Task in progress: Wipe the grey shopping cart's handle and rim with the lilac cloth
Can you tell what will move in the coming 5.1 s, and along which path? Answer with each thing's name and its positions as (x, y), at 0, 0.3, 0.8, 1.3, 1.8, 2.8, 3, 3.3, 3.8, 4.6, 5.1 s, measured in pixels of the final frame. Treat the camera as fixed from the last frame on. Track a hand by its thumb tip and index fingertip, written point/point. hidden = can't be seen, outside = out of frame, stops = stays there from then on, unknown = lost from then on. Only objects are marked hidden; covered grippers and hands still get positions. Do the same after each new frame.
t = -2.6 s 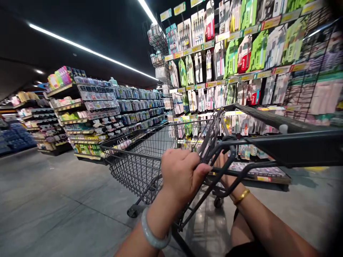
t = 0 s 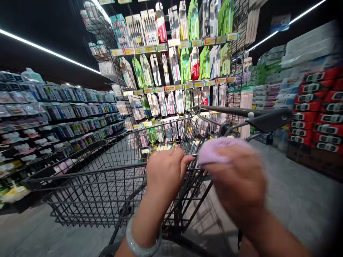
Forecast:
lilac cloth: (219, 151) (239, 139) (189, 160) (224, 145) (227, 149) (210, 159) (225, 149) (173, 181) (156, 208) (174, 182) (176, 180)
grey wire shopping cart: (153, 171) (158, 166) (165, 166) (169, 167) (175, 168) (180, 173) (181, 172) (181, 168) (171, 175) stops
left hand: (190, 157)/(180, 166) (177, 158)/(172, 162) (176, 154)/(167, 165) (185, 156)/(186, 157) (182, 160)/(172, 172) (174, 158)/(165, 175) (168, 157)/(161, 176) (159, 160)/(154, 176) (147, 163)/(145, 180) (139, 165)/(138, 182) (139, 167)/(138, 180)
right hand: (213, 175)/(205, 170) (230, 146)/(233, 138) (193, 171)/(184, 168) (215, 151)/(219, 142) (216, 153)/(218, 146) (202, 166)/(202, 161) (212, 159)/(212, 149) (174, 192)/(172, 194) (156, 218)/(155, 220) (167, 199)/(165, 202) (171, 192)/(168, 194)

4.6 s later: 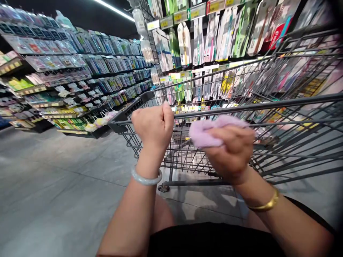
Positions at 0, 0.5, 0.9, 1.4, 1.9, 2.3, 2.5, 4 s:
lilac cloth: (210, 132) (214, 129) (223, 123) (233, 119) (233, 122) (271, 116) (300, 107) (309, 104)
grey wire shopping cart: (208, 123) (209, 123) (207, 122) (207, 122) (211, 122) (215, 120) (217, 120) (222, 118)
left hand: (167, 104)/(165, 125) (167, 107)/(165, 123) (167, 108)/(165, 122) (172, 113)/(172, 116) (185, 113)/(184, 115) (208, 111)/(207, 109) (211, 106)/(204, 113) (239, 108)/(239, 99)
right hand: (198, 147)/(197, 149) (204, 142)/(202, 142) (206, 139)/(203, 139) (214, 134)/(210, 130) (219, 135)/(215, 129) (258, 125)/(260, 118) (274, 119)/(286, 110) (289, 115)/(313, 98)

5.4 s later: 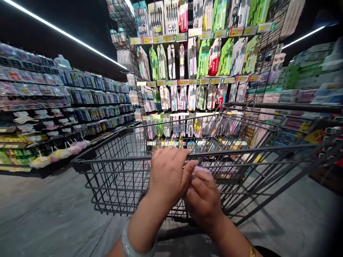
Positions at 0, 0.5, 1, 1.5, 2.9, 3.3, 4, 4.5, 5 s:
lilac cloth: (202, 172) (202, 172) (212, 169) (212, 171) (237, 165) (218, 171) (233, 167) (212, 171) (232, 167)
left hand: (197, 162)/(192, 156) (192, 161)/(190, 156) (186, 158)/(186, 160) (187, 157)/(192, 158) (199, 165)/(198, 157) (197, 165)/(198, 156) (191, 166)/(197, 151) (190, 165)/(194, 151) (189, 163)/(193, 151)
right hand: (188, 188)/(182, 188) (193, 185)/(186, 183) (210, 176)/(208, 171) (215, 178)/(210, 173) (224, 172)/(229, 169) (215, 181)/(215, 179) (217, 172)/(226, 169) (204, 179)/(202, 177) (219, 171)/(222, 169)

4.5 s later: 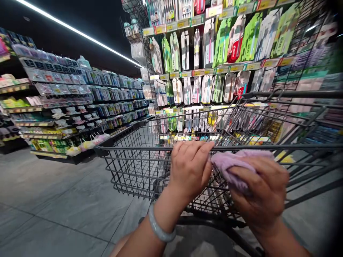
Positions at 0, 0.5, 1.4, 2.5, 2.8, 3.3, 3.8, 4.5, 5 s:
lilac cloth: (236, 166) (262, 163) (255, 168) outside (243, 164) (273, 163) (244, 164) (265, 163) (259, 167)
grey wire shopping cart: (196, 157) (197, 157) (198, 157) (203, 159) (204, 158) (210, 153) (212, 152) (202, 154) (204, 152)
left hand: (209, 159)/(214, 144) (208, 157)/(214, 144) (200, 149)/(197, 150) (223, 160)/(231, 147) (227, 163)/(231, 144) (224, 158)/(232, 140) (223, 160)/(227, 139) (216, 172)/(230, 160) (214, 169)/(220, 155)
right hand: (225, 174)/(225, 172) (244, 167)/(250, 165) (244, 178)/(247, 179) (314, 167)/outside (243, 180)/(237, 175) (272, 171)/(269, 165) (245, 175)/(241, 168) (264, 172)/(261, 166) (259, 178)/(259, 174)

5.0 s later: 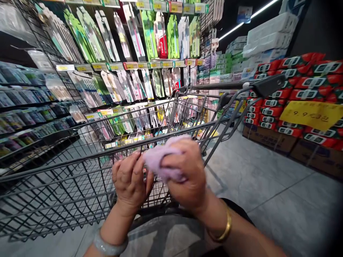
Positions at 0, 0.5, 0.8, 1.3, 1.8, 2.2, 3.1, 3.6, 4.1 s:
lilac cloth: (165, 158) (157, 161) (180, 156) (172, 170) (161, 178) (163, 177) (167, 170) (176, 169) (166, 183)
grey wire shopping cart: (131, 157) (130, 156) (130, 155) (129, 156) (127, 155) (130, 157) (131, 154) (135, 152) (139, 152)
left hand: (149, 169)/(145, 155) (149, 168)/(143, 153) (150, 167)/(144, 153) (149, 168)/(142, 153) (145, 168)/(137, 153) (149, 173)/(141, 161) (156, 179)/(151, 164) (154, 179)/(152, 164) (151, 185)/(151, 168)
right hand: (167, 168)/(162, 167) (157, 171)/(149, 168) (177, 165)/(171, 163) (171, 179)/(165, 178) (162, 186)/(156, 185) (161, 184)/(156, 183) (166, 181)/(160, 179) (176, 174)/(171, 171) (168, 190)/(160, 190)

